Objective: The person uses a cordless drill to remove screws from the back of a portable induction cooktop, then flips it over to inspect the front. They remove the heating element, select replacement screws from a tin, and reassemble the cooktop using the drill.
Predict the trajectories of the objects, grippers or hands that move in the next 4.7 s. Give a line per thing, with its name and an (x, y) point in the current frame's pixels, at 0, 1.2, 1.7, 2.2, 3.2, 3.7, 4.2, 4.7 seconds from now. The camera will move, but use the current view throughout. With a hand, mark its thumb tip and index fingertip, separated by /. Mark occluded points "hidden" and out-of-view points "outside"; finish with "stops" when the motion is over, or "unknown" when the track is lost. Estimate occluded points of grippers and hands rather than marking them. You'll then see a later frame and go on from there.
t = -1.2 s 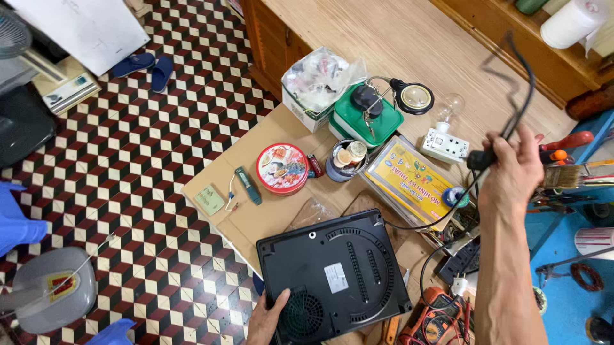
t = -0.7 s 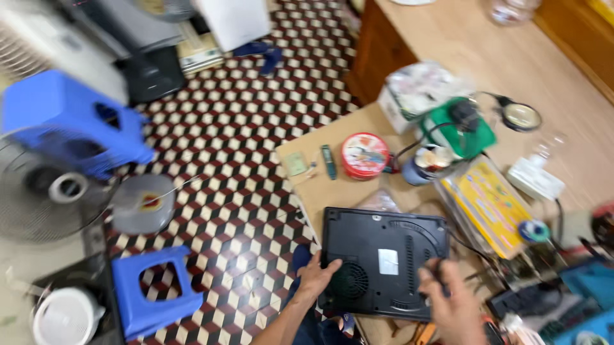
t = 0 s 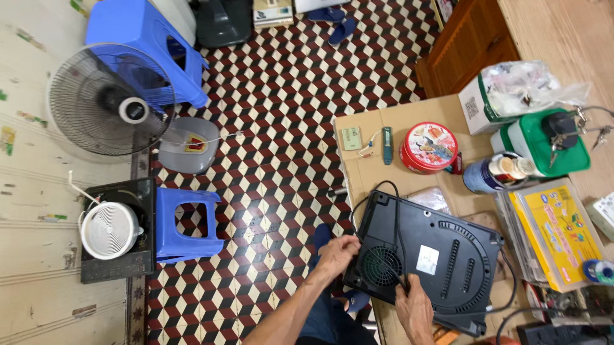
black portable induction cooktop: (425, 261) (425, 261) (425, 261) (425, 261) (425, 261) (425, 261) (424, 246) (422, 248)
black power cord with plug: (398, 244) (401, 246) (403, 245) (403, 242) (409, 232) (400, 240) (389, 251) (394, 256)
small pale green card: (351, 138) (357, 132) (363, 131) (364, 129) (384, 129) stops
left hand: (356, 242)/(356, 241) (347, 126)/(345, 146) (355, 127)/(345, 143) (356, 140)/(348, 144) (360, 203)/(351, 210) (393, 225)/(378, 223) (400, 236)/(374, 229) (406, 241)/(387, 232)
right hand: (400, 286)/(406, 282) (403, 287)/(405, 281) (404, 284)/(407, 280) (405, 278)/(409, 275) (417, 271)/(424, 261) (402, 279)/(408, 259) (494, 278)/(499, 275) (504, 273)/(502, 285)

